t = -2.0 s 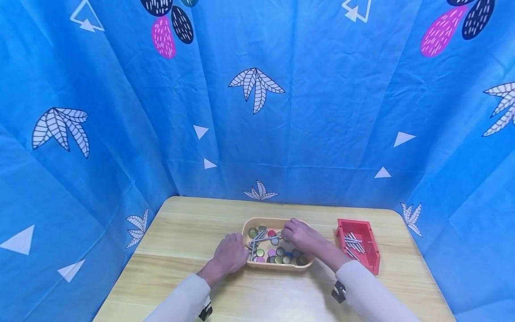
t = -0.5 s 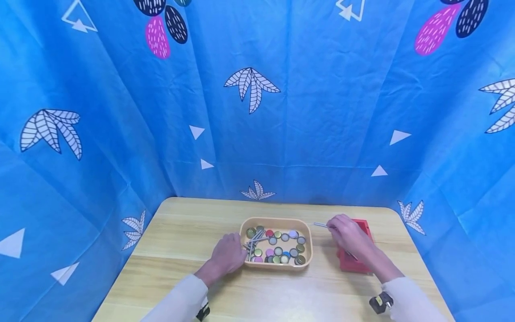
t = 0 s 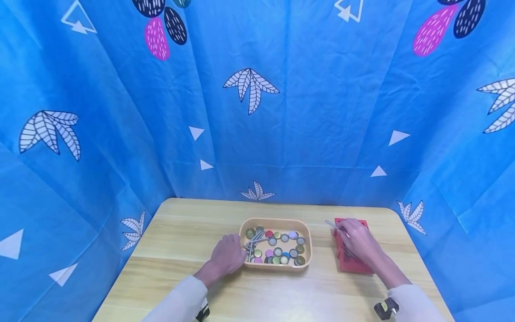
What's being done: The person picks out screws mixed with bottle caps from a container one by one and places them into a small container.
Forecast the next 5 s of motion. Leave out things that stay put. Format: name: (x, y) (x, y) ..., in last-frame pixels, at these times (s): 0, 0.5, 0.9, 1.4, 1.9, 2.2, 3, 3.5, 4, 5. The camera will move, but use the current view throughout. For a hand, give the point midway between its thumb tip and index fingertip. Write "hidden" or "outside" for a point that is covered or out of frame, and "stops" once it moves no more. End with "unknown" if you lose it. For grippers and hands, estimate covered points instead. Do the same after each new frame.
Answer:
silver screw: (332, 225) (341, 226) (344, 230) (345, 234) hidden hidden hidden hidden hidden hidden
right hand: (335, 231) (345, 231) (351, 238) (349, 244) (347, 245) (347, 242) (323, 221) (295, 221) (273, 229) (258, 241)

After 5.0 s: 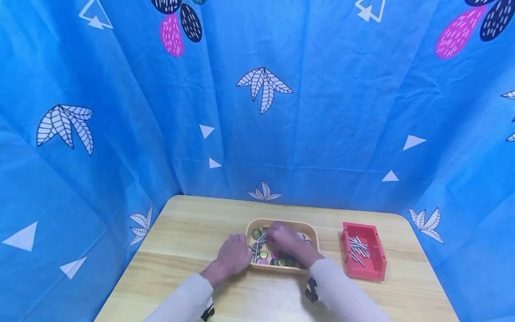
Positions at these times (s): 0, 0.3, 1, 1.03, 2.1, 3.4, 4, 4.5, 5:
silver screw: (265, 241) (265, 242) (269, 238) (271, 238) (314, 232) (347, 235) (355, 237) stops
right hand: (265, 242) (264, 244) (271, 243) (272, 242) (317, 235) (352, 240) (360, 243) (362, 244) (358, 246)

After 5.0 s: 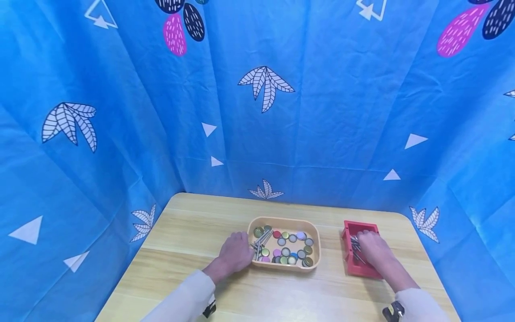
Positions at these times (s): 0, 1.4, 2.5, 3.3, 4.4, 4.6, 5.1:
silver screw: hidden hidden (261, 236) (261, 236) (263, 234) (265, 233) (274, 229)
right hand: (359, 244) (327, 222) (274, 235) (264, 240) (272, 238) (274, 238) (278, 230)

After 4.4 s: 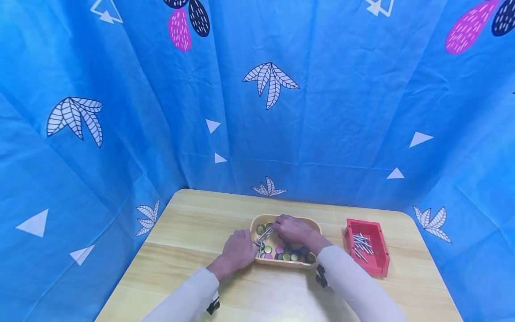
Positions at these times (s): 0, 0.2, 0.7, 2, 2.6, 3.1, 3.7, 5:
silver screw: (266, 233) (269, 231) (277, 228) (319, 222) (342, 224) (352, 228) (358, 232) (357, 236)
right hand: (275, 236) (277, 236) (281, 229) (318, 224) (344, 227) (355, 232) (360, 234) (361, 242)

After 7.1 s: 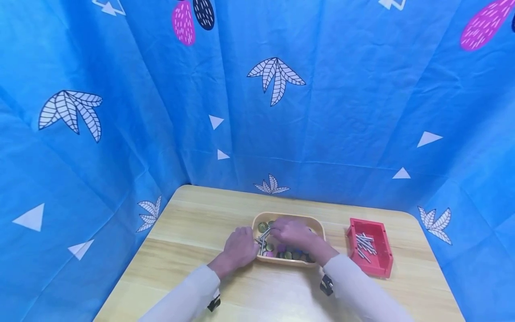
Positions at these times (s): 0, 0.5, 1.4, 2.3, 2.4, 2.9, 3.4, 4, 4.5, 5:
silver screw: (262, 248) hidden hidden (264, 241) (266, 242) (277, 243) (295, 235) (319, 225) (340, 229) (357, 235)
right hand: (269, 238) (261, 243) (259, 243) (268, 243) (270, 245) (282, 239) (301, 236) (326, 227) (347, 234) (362, 239)

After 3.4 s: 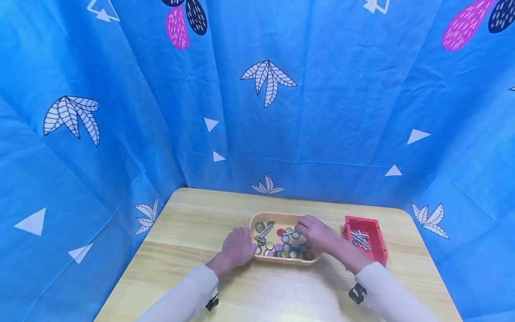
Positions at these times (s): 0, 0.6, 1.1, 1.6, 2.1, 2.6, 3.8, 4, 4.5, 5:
silver screw: (291, 233) (314, 223) (335, 226) (352, 232) (361, 237) (361, 238) hidden hidden hidden hidden
right hand: (297, 234) (321, 225) (342, 231) (356, 236) (365, 241) (367, 240) (358, 238) (351, 231) (317, 217) (285, 227)

